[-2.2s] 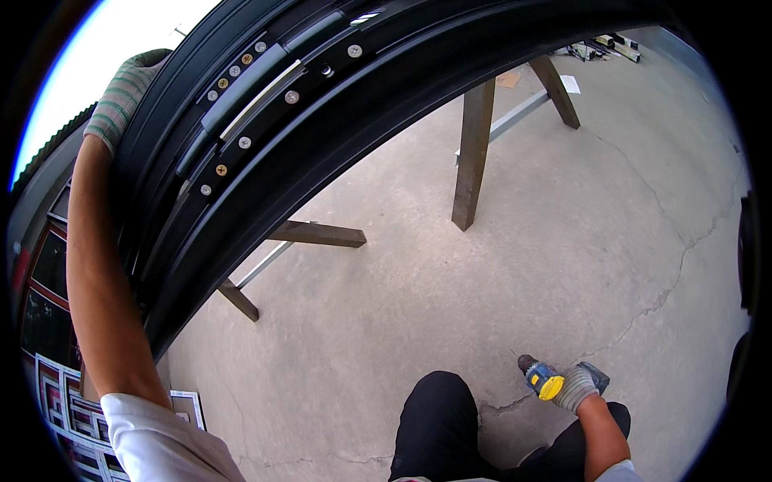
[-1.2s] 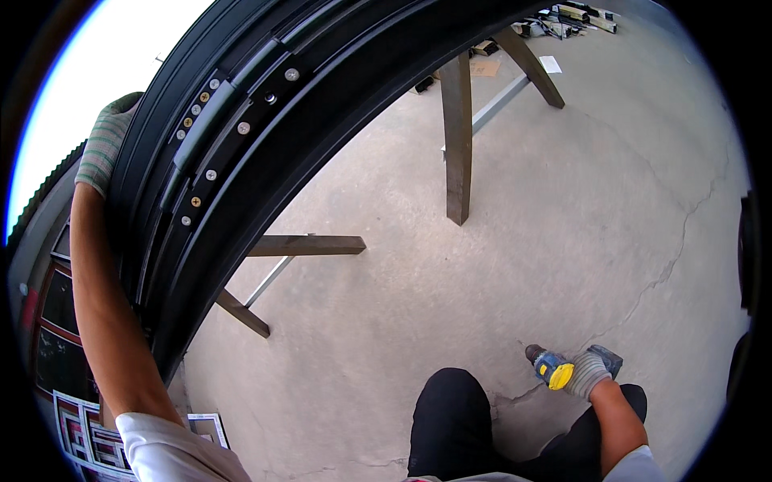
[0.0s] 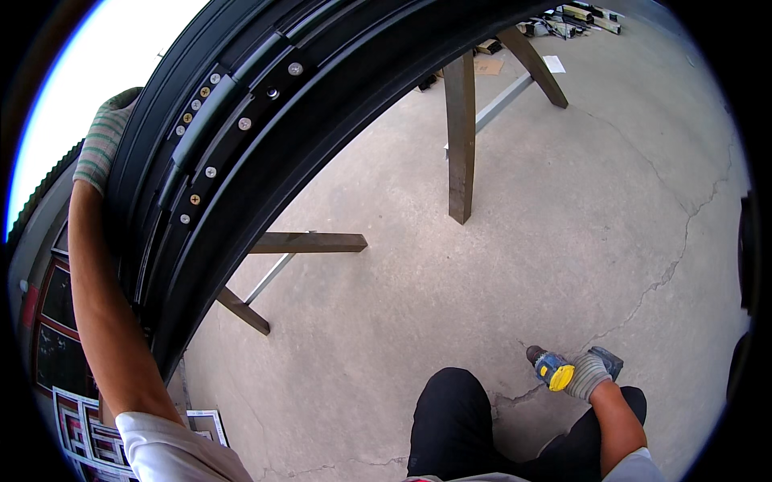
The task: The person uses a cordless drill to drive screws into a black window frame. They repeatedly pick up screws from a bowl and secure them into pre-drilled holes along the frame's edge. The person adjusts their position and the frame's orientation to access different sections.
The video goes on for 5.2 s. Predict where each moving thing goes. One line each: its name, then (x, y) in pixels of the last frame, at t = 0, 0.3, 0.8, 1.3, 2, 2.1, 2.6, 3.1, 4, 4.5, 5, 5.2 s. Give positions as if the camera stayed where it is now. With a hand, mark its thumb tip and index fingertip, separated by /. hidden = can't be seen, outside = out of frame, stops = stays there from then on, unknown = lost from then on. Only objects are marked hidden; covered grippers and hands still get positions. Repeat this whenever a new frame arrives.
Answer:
blue and yellow cordless drill: (555, 371) (552, 372) (554, 372) (550, 372) (552, 370) (552, 371) (556, 364) (565, 348) (543, 351) (542, 392) (545, 397) (541, 399)
black hinged window sash: (175, 80) (175, 82) (179, 81) (181, 77) (186, 75) (187, 74) (214, 61) (267, 20) (234, 55) (186, 84) (179, 79) (179, 72)
left hand: (146, 97)/(144, 93) (143, 96)/(141, 94) (144, 96)/(143, 93) (145, 97)/(140, 91) (148, 95)/(143, 91) (146, 94)/(143, 91) (153, 73)/(150, 76) (167, 44)/(163, 54) (170, 77)/(163, 84) (145, 99)/(147, 95) (143, 86)/(145, 82) (141, 78)/(142, 78)
right hand: (562, 371)/(557, 367) (561, 376)/(560, 372) (559, 371)/(555, 369) (559, 373)/(556, 370) (557, 383)/(559, 369) (557, 382)/(559, 369) (556, 379)/(562, 369) (556, 361)/(556, 346) (555, 368)/(554, 347) (556, 396)/(558, 381) (557, 401)/(557, 379) (554, 402)/(555, 380)

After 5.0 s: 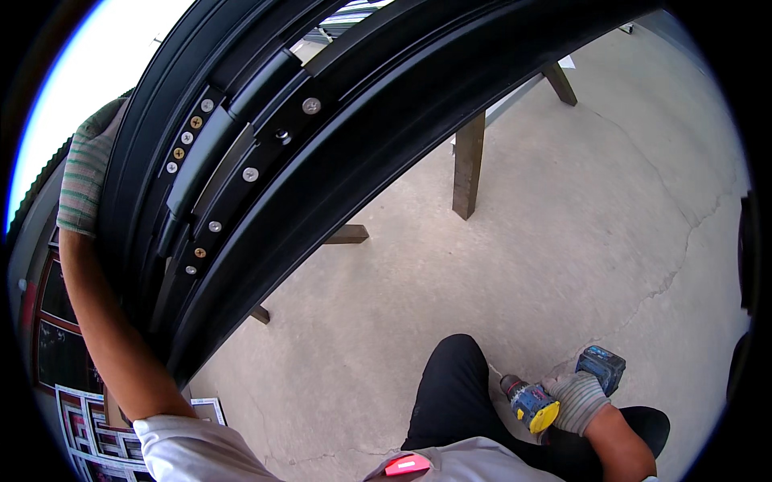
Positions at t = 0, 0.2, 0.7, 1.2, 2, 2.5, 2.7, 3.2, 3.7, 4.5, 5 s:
black hinged window sash: (163, 96) (162, 89) (172, 82) (167, 83) (170, 80) (172, 78) (175, 78) (181, 73) (182, 78) (162, 80) (166, 82)
left hand: (125, 112)/(127, 104) (122, 104)/(124, 100) (130, 96)/(130, 95) (126, 104)/(126, 101) (126, 96)/(128, 96) (124, 98)/(126, 98) (127, 94)/(127, 91) (130, 89)/(131, 91) (130, 92)/(129, 92) (120, 98)/(122, 100) (123, 99)/(124, 99)

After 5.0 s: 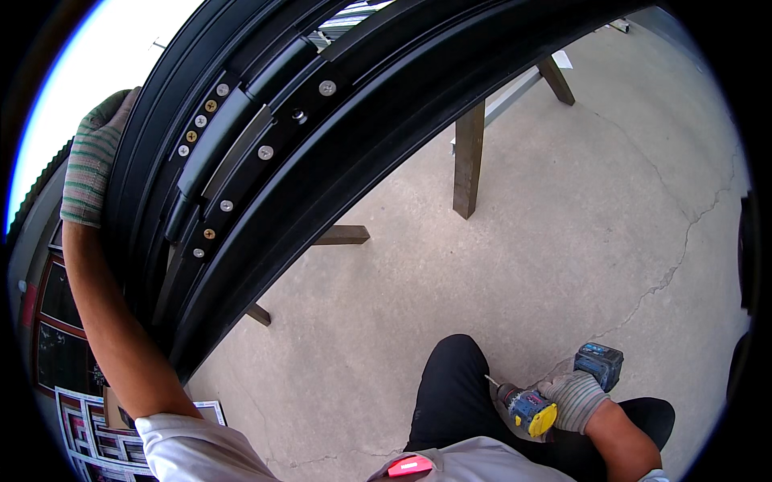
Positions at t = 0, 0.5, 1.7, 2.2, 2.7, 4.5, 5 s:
blue and yellow cordless drill: (527, 412) (526, 413) (531, 412) (537, 411) (531, 411) (512, 414) (575, 388)
black hinged window sash: (175, 82) (162, 82) (164, 95) (178, 97) (186, 86) hidden outside

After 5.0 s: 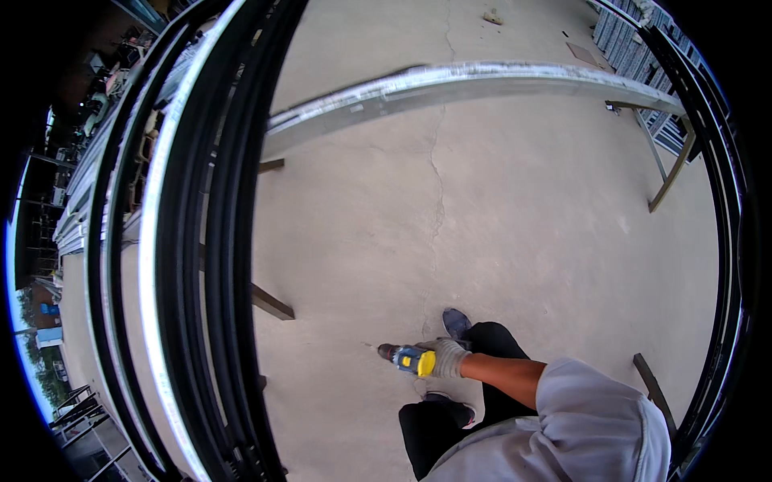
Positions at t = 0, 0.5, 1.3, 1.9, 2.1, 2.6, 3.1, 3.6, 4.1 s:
blue and yellow cordless drill: (414, 360) (442, 335) (471, 396) outside outside outside outside hidden outside
left hand: (192, 473)/(195, 470) (227, 428)/(224, 423) (311, 256)/(326, 285) (580, 432)/(581, 466) (626, 464)/outside (676, 447)/(670, 465) unknown
right hand: (421, 353)/(413, 353) (437, 358)/(431, 341) (449, 414)/(472, 392) outside outside outside outside unknown

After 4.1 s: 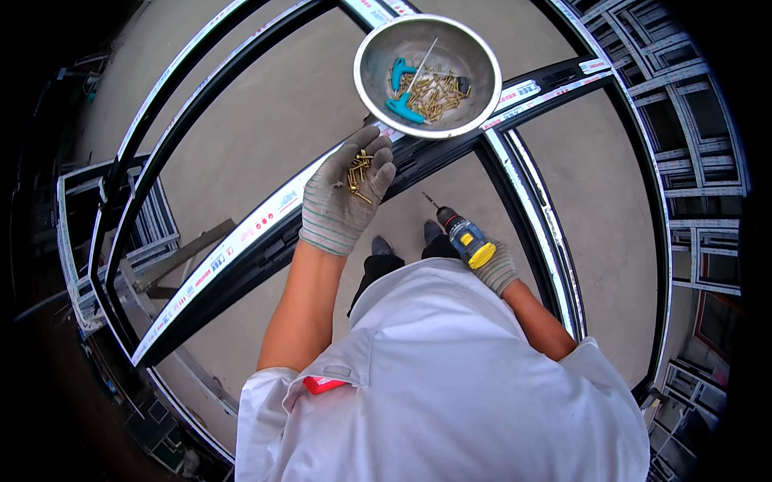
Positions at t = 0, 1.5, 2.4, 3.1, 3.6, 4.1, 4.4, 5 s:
blue and yellow cordless drill: (470, 243) (476, 239) (353, 321) (260, 385) (218, 382) (210, 386) (198, 400) (182, 398)
handful of brass screws: (359, 175) (376, 99) hidden hidden hidden hidden hidden hidden
left hand: (349, 146)/(374, 131) (356, 88)/(381, 72) (292, 363)/(318, 357) (253, 422)/(267, 418) (221, 418)/(227, 414) (197, 421)/(203, 415) (194, 426)/(197, 420) (188, 427)/(188, 422)
right hand: (466, 255)/(466, 240) (476, 249)/(467, 235) (355, 338)/(345, 331) (261, 388)/(260, 392) (221, 388)/(220, 388) (216, 394)/(213, 391) (203, 406)/(202, 404) (185, 403)/(186, 403)

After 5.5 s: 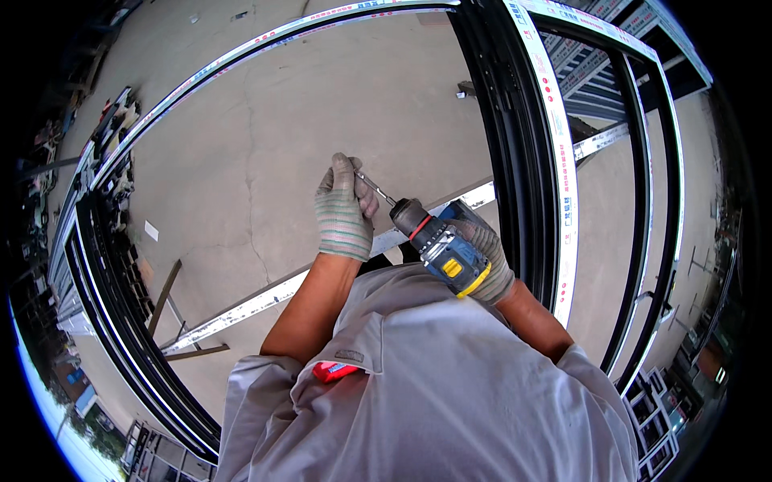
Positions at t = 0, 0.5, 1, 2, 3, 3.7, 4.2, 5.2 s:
blue and yellow cordless drill: (451, 260) (414, 231) (412, 178) (374, 162) (380, 217) (380, 219) (356, 187) (375, 126)
single brass screw: (353, 169) (347, 117) (441, 64) (502, 93) (515, 205) (519, 209) (523, 179) (469, 100)
left hand: (339, 153)/(361, 165) (343, 116)/(363, 134) (384, 192)/(387, 171) (396, 170)/(393, 151) (389, 207)/(401, 185) (393, 205)/(412, 182) (403, 174)/(416, 133) (393, 144)/(406, 148)
right hand: (433, 265)/(433, 233) (396, 225)/(404, 197) (375, 198)/(396, 174) (448, 137)/(426, 123) (418, 144)/(404, 142) (416, 140)/(396, 138) (433, 139)/(408, 136) (582, 104)/(579, 121)

